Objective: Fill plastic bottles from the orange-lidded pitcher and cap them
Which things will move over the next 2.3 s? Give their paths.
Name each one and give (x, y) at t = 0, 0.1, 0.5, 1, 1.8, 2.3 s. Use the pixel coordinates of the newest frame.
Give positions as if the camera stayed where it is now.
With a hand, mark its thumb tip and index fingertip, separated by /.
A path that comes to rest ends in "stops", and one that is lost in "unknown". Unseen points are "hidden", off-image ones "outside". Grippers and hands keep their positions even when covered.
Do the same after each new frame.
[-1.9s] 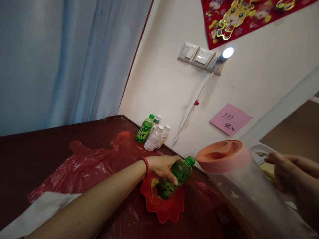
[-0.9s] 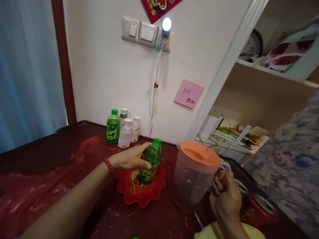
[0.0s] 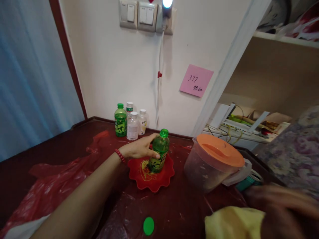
green bottle cap: (149, 226) (149, 226) (155, 172) (160, 127) (158, 132) (158, 132)

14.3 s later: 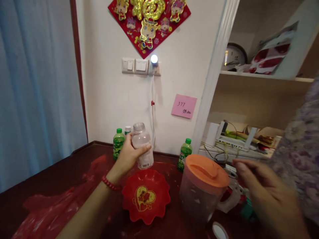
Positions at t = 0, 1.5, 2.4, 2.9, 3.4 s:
orange-lidded pitcher: (202, 190) (202, 190) (189, 184) (181, 177) (173, 169)
clear plastic bottle with pale label: (143, 146) (149, 173) (148, 176) (147, 177) (147, 178)
left hand: (151, 145)/(140, 134) (150, 181)/(154, 162) (149, 187)/(153, 171) (148, 190)/(152, 175) (147, 191)/(151, 177)
right hand: (232, 165)/(229, 162) (220, 179)/(215, 184) (217, 171)/(216, 176) unknown

